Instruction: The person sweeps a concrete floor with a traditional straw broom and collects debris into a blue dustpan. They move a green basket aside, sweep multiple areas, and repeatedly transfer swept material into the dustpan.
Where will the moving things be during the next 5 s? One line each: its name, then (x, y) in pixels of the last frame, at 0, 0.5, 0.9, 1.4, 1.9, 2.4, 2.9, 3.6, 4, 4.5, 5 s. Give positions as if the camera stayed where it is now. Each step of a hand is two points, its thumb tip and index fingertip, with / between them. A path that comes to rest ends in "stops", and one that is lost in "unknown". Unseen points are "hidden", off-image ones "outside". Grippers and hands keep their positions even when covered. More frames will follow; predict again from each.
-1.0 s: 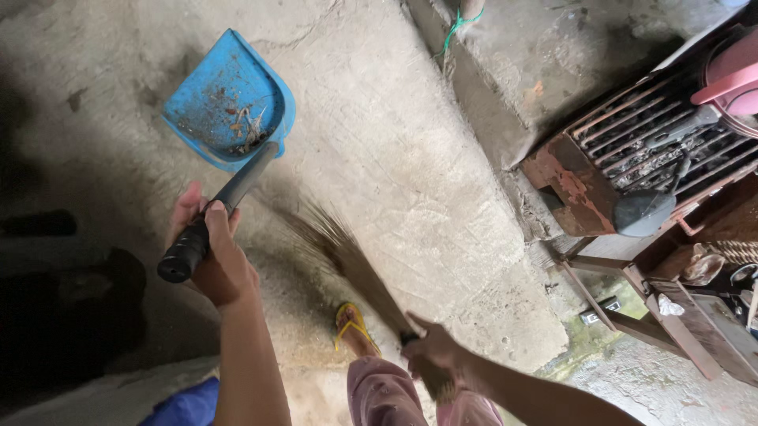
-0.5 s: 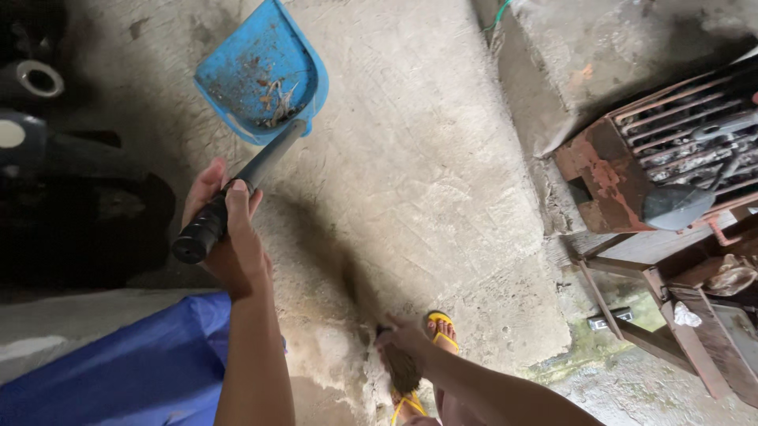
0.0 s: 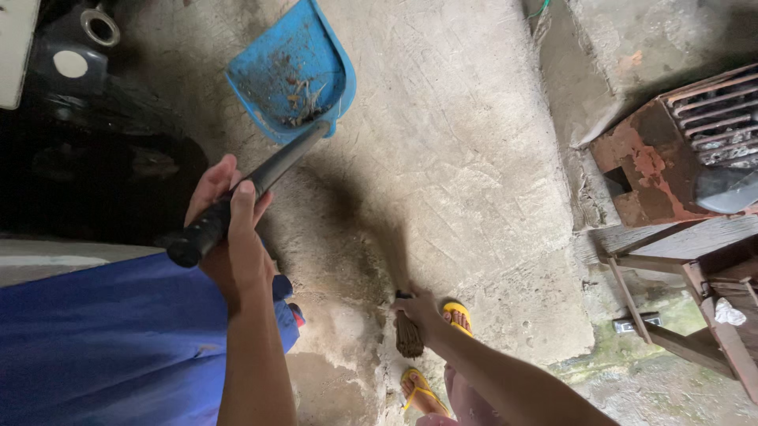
blue dustpan with long black handle: (294, 85) (249, 128) (257, 159) (287, 177) (356, 218) (457, 253) (498, 246) (481, 181) (449, 173) (462, 209) (551, 223)
straw hand broom: (396, 266) (363, 236) (388, 267) (442, 293) (498, 326) (591, 329) (591, 339) (559, 371) (534, 228) (527, 179) (689, 185)
left hand: (246, 186)/(229, 167) (215, 232)/(192, 214) (232, 251)/(215, 235) (258, 268)/(241, 249) (309, 307)/(297, 287) (398, 345)/(385, 323) (431, 335)/(419, 314) (406, 257)/(405, 239) (382, 250)/(380, 233) (423, 279)/(425, 264) (535, 292)/(543, 276)
right hand: (388, 309)/(396, 286) (357, 283)/(363, 265) (399, 310)/(404, 289) (441, 347)/(451, 313) (507, 393)/(515, 354) (598, 405)/(608, 362) (592, 404)/(596, 380) (513, 358)/(502, 369) (500, 231)/(494, 236) (505, 201)/(503, 208) (699, 280)/(711, 251)

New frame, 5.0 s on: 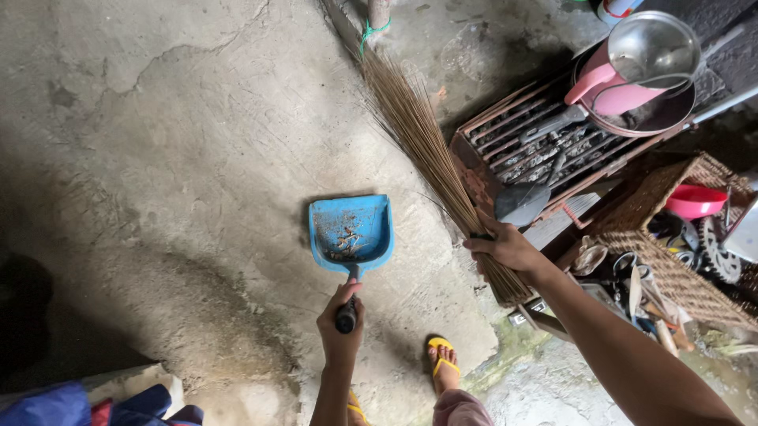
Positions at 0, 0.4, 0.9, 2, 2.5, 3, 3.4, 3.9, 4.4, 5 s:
blue dustpan with long black handle: (352, 237) (383, 226) (385, 212) (375, 207) (376, 213) (383, 211) (384, 215) (385, 213) (392, 210) (384, 212)
straw hand broom: (441, 172) (438, 177) (401, 160) (413, 120) (377, 146) (422, 157) (449, 149) (451, 159) (461, 177) (459, 211)
left hand: (358, 302)/(358, 286) (402, 265)/(402, 251) (422, 233)/(420, 219) (407, 224)/(403, 210) (407, 226)/(401, 212) (407, 228)/(400, 216) (406, 227)/(399, 217) (413, 226)/(402, 215) (417, 226)/(399, 214) (403, 232)/(395, 227)
right hand: (465, 246)/(475, 217) (483, 254)/(486, 209) (475, 232)/(466, 183) (466, 130)/(446, 121) (420, 153)/(407, 143) (480, 194)/(459, 164) (512, 183)/(493, 163) (502, 212)/(490, 179) (498, 232)/(493, 208) (507, 258)/(497, 232)

